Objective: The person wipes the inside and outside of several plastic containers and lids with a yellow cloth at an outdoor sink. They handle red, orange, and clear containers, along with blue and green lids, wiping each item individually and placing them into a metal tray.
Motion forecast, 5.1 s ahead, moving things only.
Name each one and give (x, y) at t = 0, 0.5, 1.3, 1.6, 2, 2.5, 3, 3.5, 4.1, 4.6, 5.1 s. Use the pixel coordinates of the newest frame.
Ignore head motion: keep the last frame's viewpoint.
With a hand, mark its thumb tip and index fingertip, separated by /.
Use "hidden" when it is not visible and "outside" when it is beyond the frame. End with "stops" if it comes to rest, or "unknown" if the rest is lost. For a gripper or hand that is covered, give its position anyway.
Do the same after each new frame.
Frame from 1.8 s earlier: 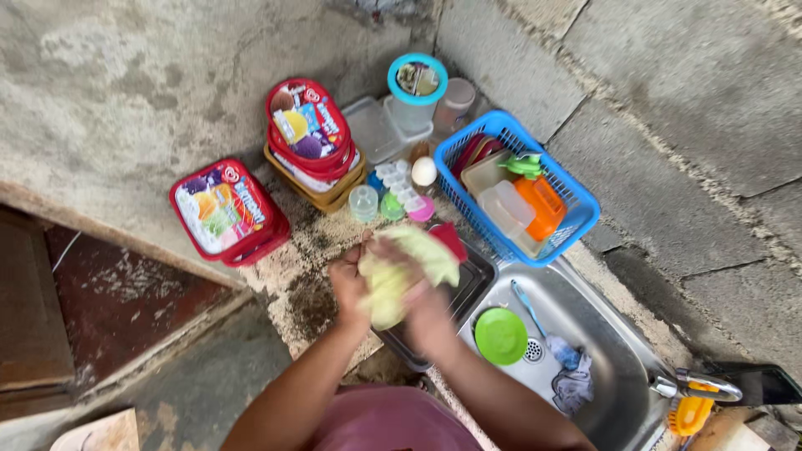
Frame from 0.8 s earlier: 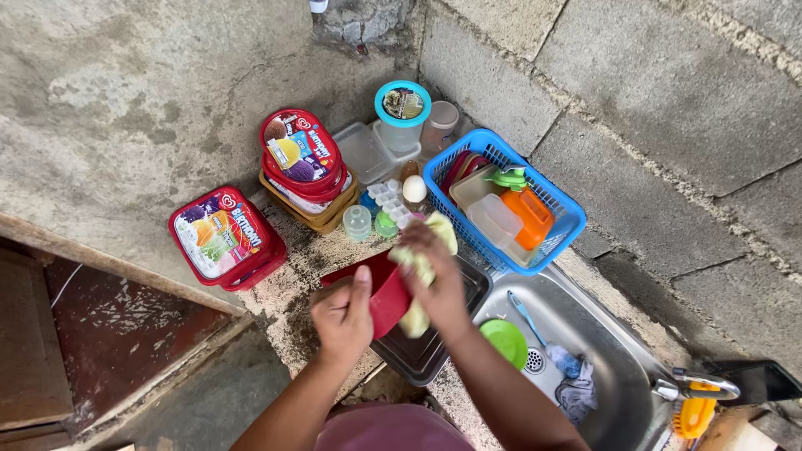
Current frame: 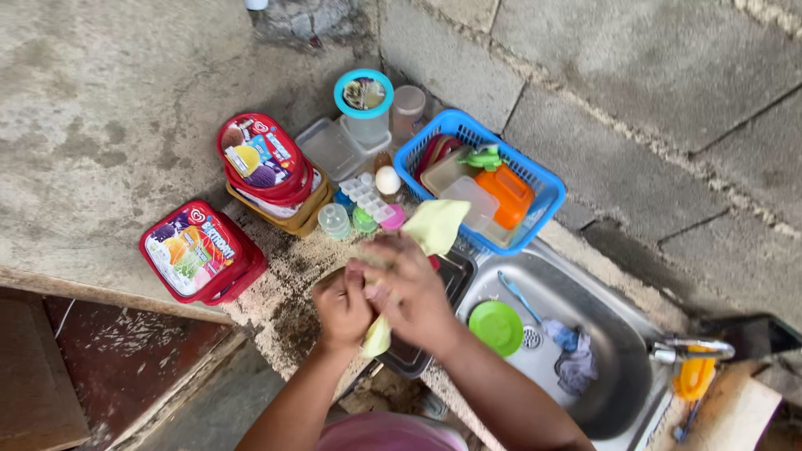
red plastic container: (395, 272) (386, 277) (373, 277) (388, 248) (375, 254) (382, 230) (373, 280) (366, 283) (371, 263) (353, 262) (353, 256)
yellow cloth: (429, 234) (451, 281) (463, 290) (381, 278) (414, 260) (421, 257) (424, 247) (390, 257) (397, 280) (381, 253) (384, 253)
left hand: (352, 264)/(363, 285) (335, 262)/(342, 245) (328, 241)/(348, 260) (329, 245)/(360, 244) (335, 241)/(361, 241) (347, 250)/(369, 240) (322, 255)/(346, 267) (345, 280)/(347, 286) (363, 269)/(364, 270) (358, 271)/(363, 268) (307, 244)/(334, 239)
right hand: (385, 276)/(375, 253) (432, 238)/(432, 256) (472, 271)/(478, 265) (355, 307)/(359, 276) (366, 274)/(387, 246) (404, 273)/(428, 250) (423, 226)/(418, 222) (383, 253)/(378, 236) (388, 238)/(381, 231) (375, 240)/(361, 230) (350, 283)/(358, 246)

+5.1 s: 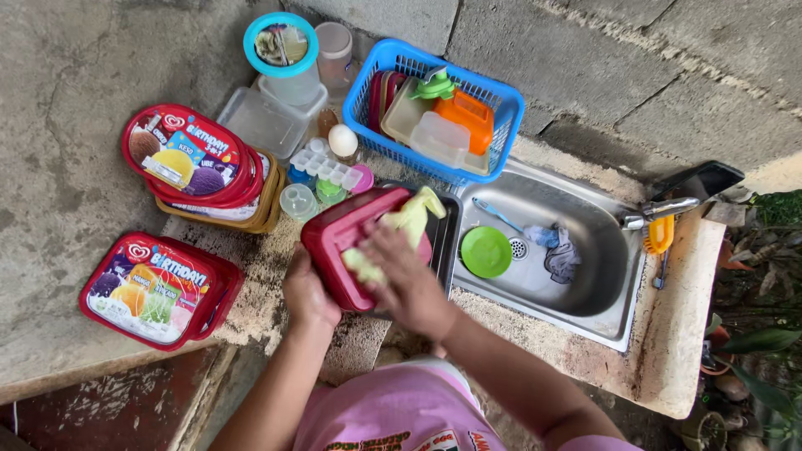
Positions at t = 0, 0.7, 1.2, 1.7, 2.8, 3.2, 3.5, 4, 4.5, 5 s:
red plastic container: (355, 241) (378, 268) (390, 257) (372, 250) (384, 253) (362, 249) (381, 243) (348, 257) (344, 258) (349, 248)
yellow cloth: (399, 229) (407, 231) (453, 266) (444, 239) (388, 304) (369, 283) (363, 270) (350, 240) (333, 248) (330, 252)
left hand: (302, 246)/(327, 230) (327, 259)/(351, 241) (314, 251)/(341, 241) (329, 248)/(380, 251) (352, 273)/(345, 234) (336, 262)/(306, 221) (345, 239)/(321, 217) (319, 244)/(303, 229) (307, 239)/(304, 219) (323, 257)/(307, 215)
right hand: (374, 272)/(370, 231) (385, 247)/(392, 201) (444, 205)/(432, 209) (397, 300)/(392, 282) (393, 316)/(379, 306) (384, 290)/(375, 254) (363, 274)/(359, 268) (361, 283)/(363, 237) (355, 283)/(341, 284) (353, 287)/(346, 262)

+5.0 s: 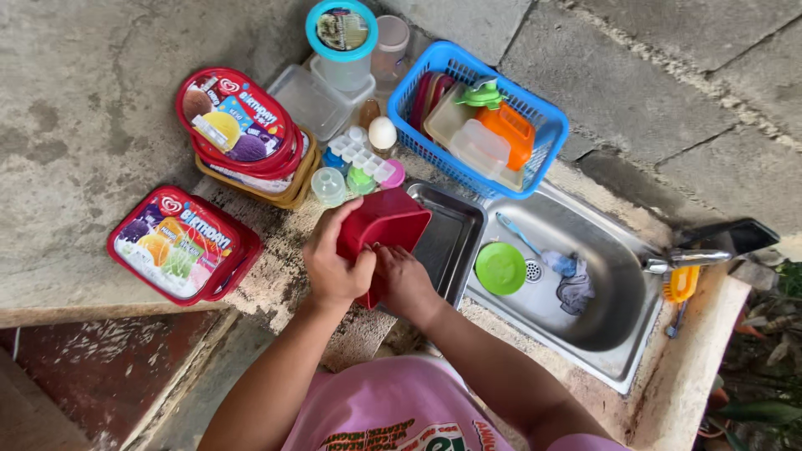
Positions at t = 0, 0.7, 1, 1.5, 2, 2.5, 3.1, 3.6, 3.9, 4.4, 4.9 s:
red plastic container: (383, 233) (378, 217) (332, 207) (469, 246) (439, 275) (331, 219) (127, 311) (144, 370) (155, 362) (192, 288) hidden
yellow cloth: (359, 235) (356, 239) (455, 295) (439, 275) (425, 256) (412, 238) stops
stack of red rectangular ice cream tubs with Birthday lid: (178, 246) (178, 246) (178, 246) (178, 246) (178, 246) (178, 246) (178, 246) (170, 242) (170, 241) (193, 225) (218, 240)
left hand: (356, 237)/(349, 193) (340, 217)/(322, 191) (337, 246)/(308, 215) (405, 326)/(395, 284) (414, 319)/(382, 261) (298, 255)/(274, 226) (83, 382)/(97, 363) (106, 427)/(117, 407) (118, 416)/(132, 399) (195, 303)/(186, 298) (203, 297)/(209, 290)
right hand: (373, 273)/(371, 248) (361, 280)/(359, 255) (436, 249)/(437, 255) (457, 240)/(459, 212) (483, 238)/(464, 235) (414, 247)/(416, 223) (237, 216)/(237, 205) (235, 227)/(240, 215) (234, 229)/(239, 228) (258, 222)/(254, 212) (280, 228)/(275, 215)

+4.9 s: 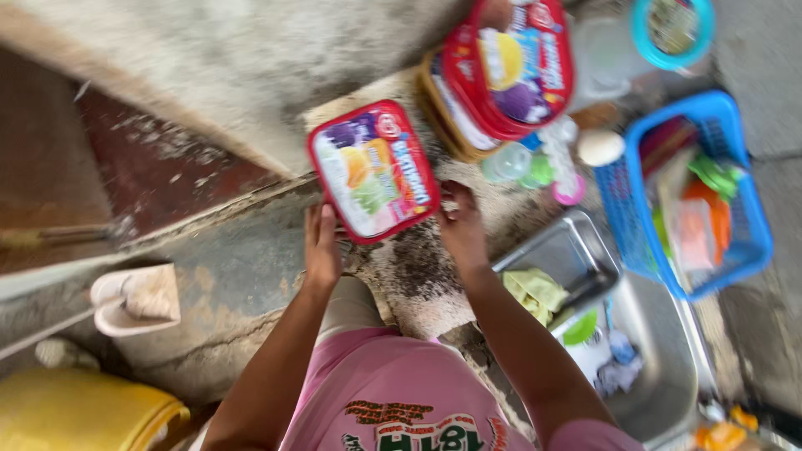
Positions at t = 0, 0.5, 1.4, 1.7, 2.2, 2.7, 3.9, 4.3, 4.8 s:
yellow cloth: (535, 293) (535, 293) (535, 293) (535, 293) (524, 328) (573, 350) (592, 388) (561, 392) (589, 366)
stack of red rectangular ice cream tubs with Birthday lid: (373, 172) (368, 153) stops
small clear plastic container: (690, 233) (690, 233) (726, 313) (544, 344) (499, 324) (524, 342) (525, 330) (529, 344) (527, 365)
left hand: (326, 212)/(324, 202) (321, 207)/(311, 191) (597, 381)/(596, 341) (562, 341)/(581, 313) (513, 321)/(530, 293) (561, 335)/(559, 300) (560, 308)/(578, 304) (559, 321)/(579, 323) (565, 323)/(583, 352)
right hand: (433, 204)/(437, 189) (469, 248)/(476, 232) (753, 377)/(747, 352) (566, 363)/(542, 348) (517, 343)/(521, 325) (573, 364)/(558, 342) (587, 408)/(580, 387) (540, 384)/(551, 367) (558, 393)/(568, 382)

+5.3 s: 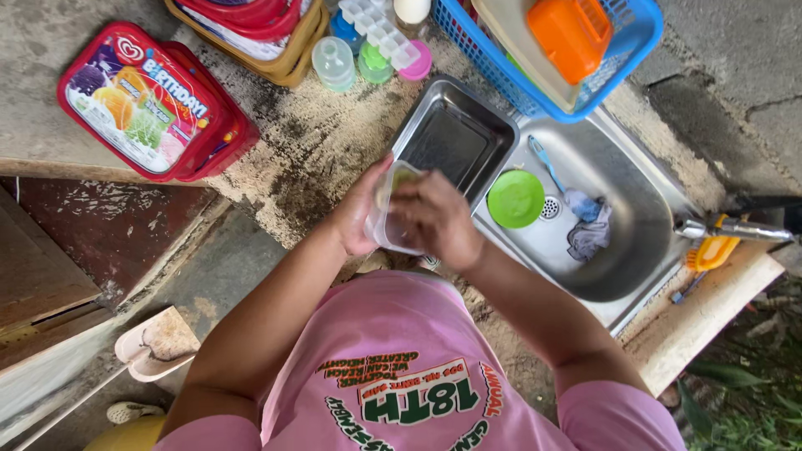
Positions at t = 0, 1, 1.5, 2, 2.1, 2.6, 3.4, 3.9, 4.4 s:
yellow cloth: (397, 185) (434, 197) (432, 165) (440, 185) (422, 182) (417, 155) (446, 145) (439, 148) (404, 178)
small clear plastic container: (399, 210) (415, 216) (397, 210) (431, 210) (439, 210) (425, 192) (407, 170) (442, 217) (400, 150)
left hand: (382, 159)/(417, 178) (372, 201)/(375, 211) (391, 189)/(403, 185) (414, 210)/(418, 204) (422, 219)/(425, 214) (386, 161)/(403, 161) (368, 153)/(379, 169) (418, 175)/(418, 196) (349, 142)/(360, 148)
right hand: (402, 215)/(392, 201) (431, 203)/(436, 193) (415, 199)/(421, 183) (426, 174)/(418, 172) (442, 152)/(433, 156) (406, 166)/(399, 156) (457, 158)/(462, 121) (456, 114)/(447, 112) (412, 210)/(416, 206)

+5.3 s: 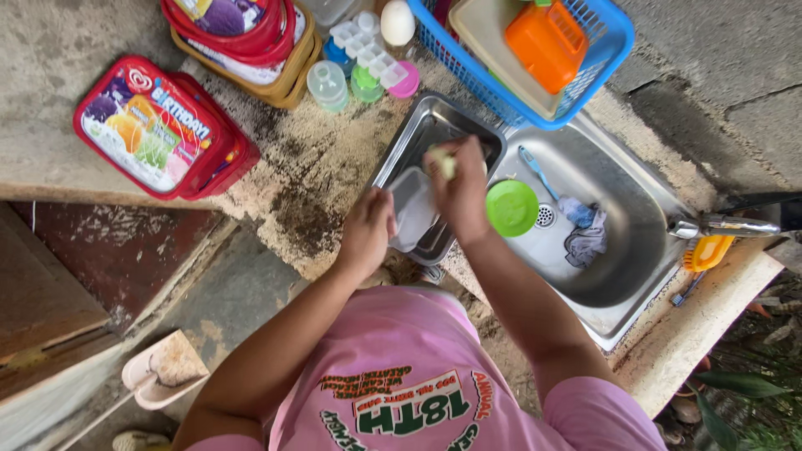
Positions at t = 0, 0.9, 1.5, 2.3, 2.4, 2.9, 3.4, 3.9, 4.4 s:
yellow cloth: (444, 163) (537, 132) (553, 111) (512, 218) (476, 270) (557, 224) (482, 172) (531, 198) (501, 216)
small clear plastic container: (411, 208) (384, 192) stops
orange plastic container: (546, 43) (534, 41) (528, 47) (521, 125) (467, 177) (431, 201) (475, 214) (538, 238) (544, 201)
rectangular metal tray: (434, 173) (428, 188) (405, 190) stops
left hand: (388, 202)/(394, 214) (365, 210)/(376, 177) (323, 195)/(320, 198) (375, 186)/(380, 173) (386, 181)/(400, 166) (396, 190)/(399, 169) (442, 201)/(431, 164) (490, 198)/(478, 166) (495, 202)/(462, 170)
right hand: (426, 167)/(440, 160) (524, 86)/(567, 29) (547, 71)/(567, 43) (560, 183)/(556, 166) (515, 217)/(509, 206) (584, 212)/(566, 200) (439, 221)/(443, 201) (549, 229)/(544, 218) (503, 224)/(510, 214)

